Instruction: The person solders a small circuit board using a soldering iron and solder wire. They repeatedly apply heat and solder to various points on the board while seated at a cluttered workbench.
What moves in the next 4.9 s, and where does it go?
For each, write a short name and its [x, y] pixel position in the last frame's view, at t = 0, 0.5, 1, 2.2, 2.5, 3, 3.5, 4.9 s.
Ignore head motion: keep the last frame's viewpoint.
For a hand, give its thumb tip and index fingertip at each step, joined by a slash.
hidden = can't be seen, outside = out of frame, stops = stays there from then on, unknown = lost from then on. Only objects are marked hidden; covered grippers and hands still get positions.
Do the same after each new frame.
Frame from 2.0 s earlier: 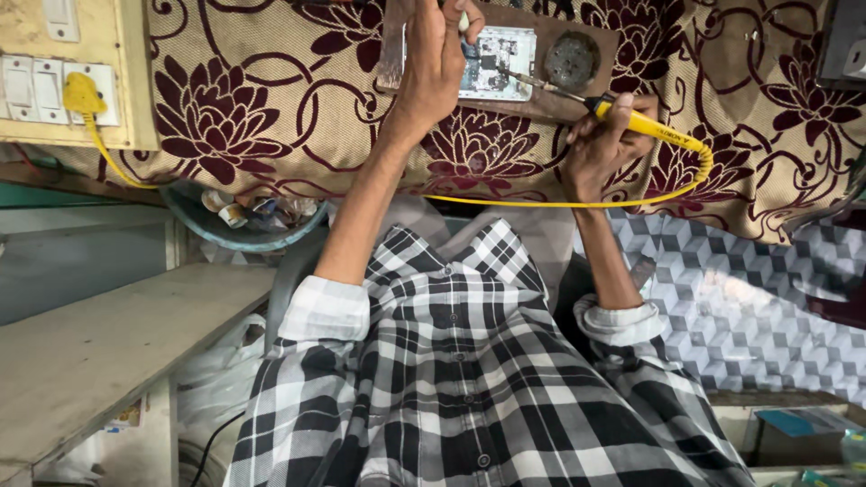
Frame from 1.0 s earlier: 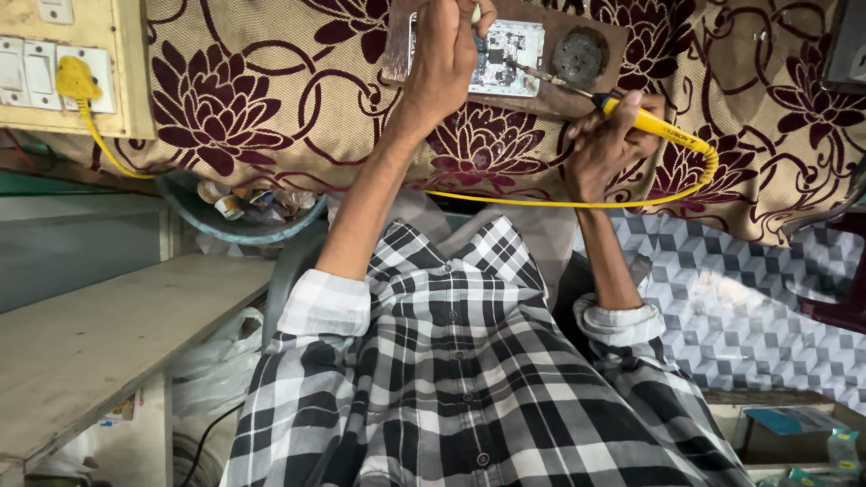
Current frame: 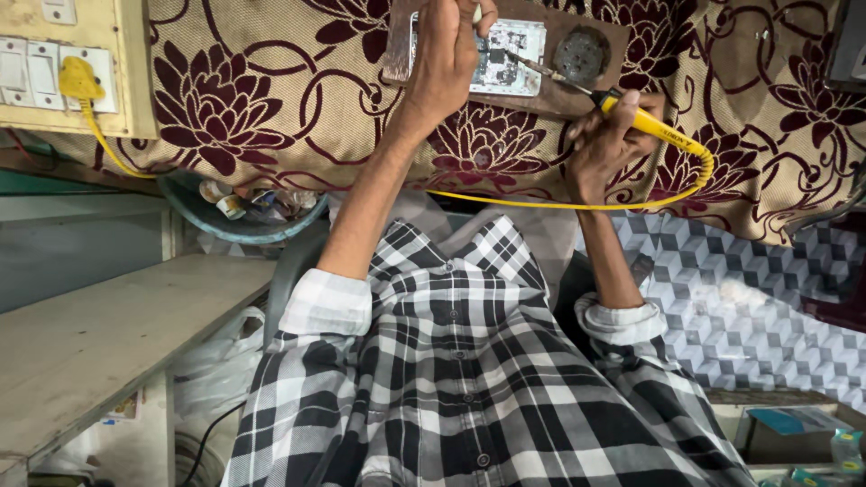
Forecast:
green-handled screwdriver: [478, 18] [482, 10] [478, 15] [471, 16] [470, 12] [469, 7] stops
left hand: [471, 2]/[480, 12] outside/[482, 12] outside/[478, 17] [463, 3]/[470, 18] [461, 2]/[469, 12] outside/[470, 8] outside/[469, 1] outside

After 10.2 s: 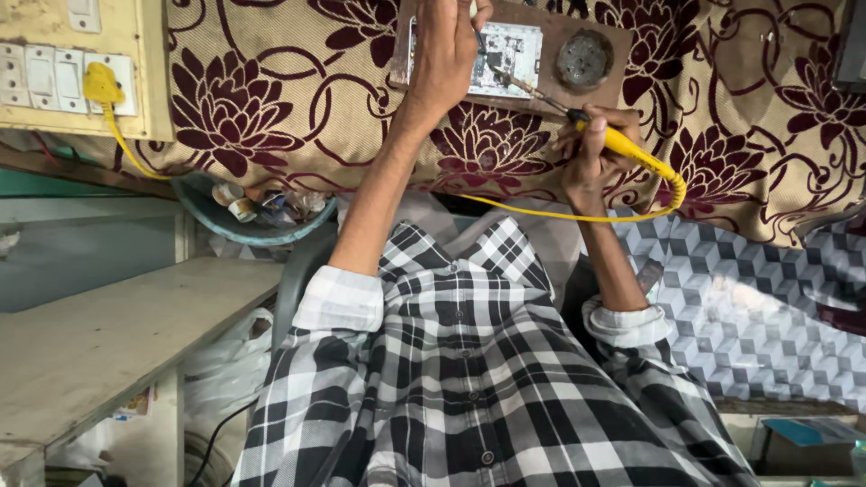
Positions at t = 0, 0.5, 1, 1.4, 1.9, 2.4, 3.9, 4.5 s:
yellow soldering iron: [595, 130] [597, 134] [601, 135] [601, 128] [602, 131] [610, 126] [610, 120] [601, 121]
green-handled screwdriver: [474, 15] [472, 17] [474, 22] [479, 28] [475, 27] [474, 29] [476, 23] outside
left hand: [468, 0]/[476, 5] [462, 10]/[471, 11] [462, 13]/[471, 18] [467, 11]/[473, 21] [462, 13]/[470, 22] [461, 12]/[470, 18] [465, 11]/[469, 21] outside
right hand: [599, 120]/[595, 114] [603, 122]/[596, 119] [610, 127]/[599, 120] [606, 116]/[597, 110] [608, 119]/[599, 119] [622, 113]/[610, 114] [619, 107]/[607, 110] [612, 104]/[604, 112]

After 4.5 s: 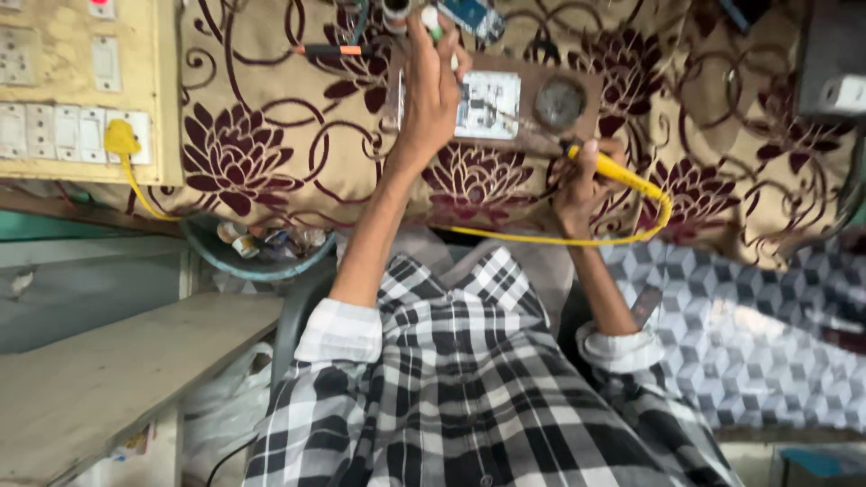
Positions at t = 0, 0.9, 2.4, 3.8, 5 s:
green-handled screwdriver: [436, 31] [441, 40] [425, 74] [438, 51] [436, 41]
opened phone with circuit board: [467, 103] [467, 103] [470, 101] [508, 81] [506, 97]
left hand: [453, 40]/outside [447, 53]/[428, 12] [457, 90]/[431, 62] [426, 32]/[444, 19] [447, 47]/outside
right hand: [596, 143]/[589, 150] [593, 155]/[584, 160] [575, 160]/[572, 159] [597, 160]/[593, 150] [591, 151]/[585, 150]

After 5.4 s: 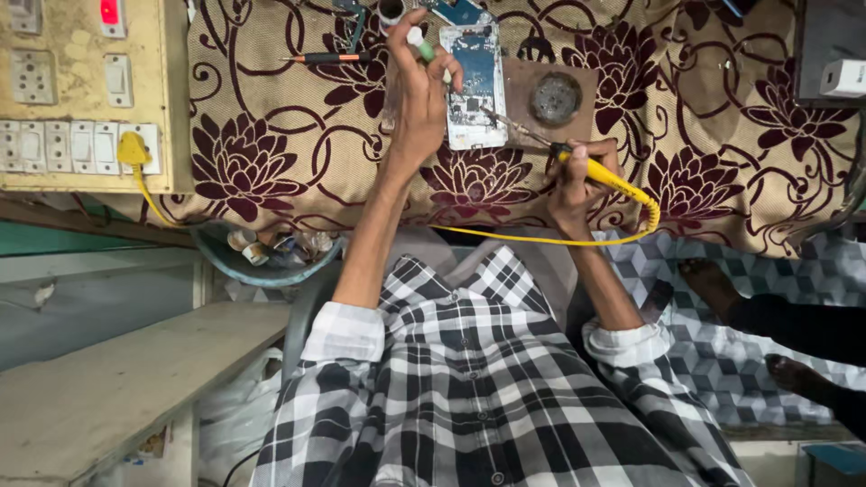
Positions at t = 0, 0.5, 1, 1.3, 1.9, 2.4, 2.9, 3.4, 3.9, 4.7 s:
yellow soldering iron: [576, 161] [576, 158] [581, 157] [580, 160] [599, 171] [621, 159] [608, 159] [607, 160] [601, 162] [598, 163]
green-handled screwdriver: [426, 51] [429, 56] [421, 56] [424, 60] [429, 61] [443, 63] [448, 56] [452, 48] [468, 40] [445, 44]
left hand: [443, 49]/[425, 9] [441, 62]/[431, 20] [438, 60]/[415, 23] [437, 61]/[421, 27] [447, 73]/[425, 23] [470, 73]/[439, 27] [483, 63]/[444, 11] [484, 64]/[451, 1] [475, 62]/outside [453, 63]/outside
right hand: [583, 146]/[577, 147] [583, 144]/[575, 146] [587, 143]/[580, 147] [584, 146]/[579, 151] [604, 162]/[595, 167] [630, 146]/[615, 155] [618, 145]/[611, 153] [616, 146]/[604, 156] [611, 149]/[604, 158] [608, 151]/[597, 155]

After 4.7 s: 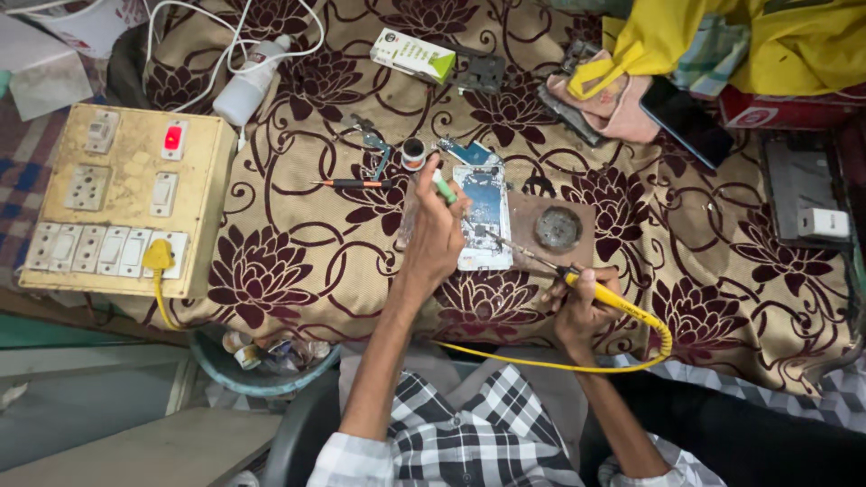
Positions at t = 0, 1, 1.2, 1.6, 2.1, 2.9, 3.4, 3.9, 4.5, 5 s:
left hand: [452, 203]/[432, 155] [464, 204]/[431, 164] [464, 204]/[432, 166] [465, 203]/[433, 167] [464, 204]/[433, 167] [470, 201]/[438, 166] [465, 203]/[434, 168] [470, 196]/[440, 163] [470, 202]/[439, 168] [472, 193]/[440, 158]

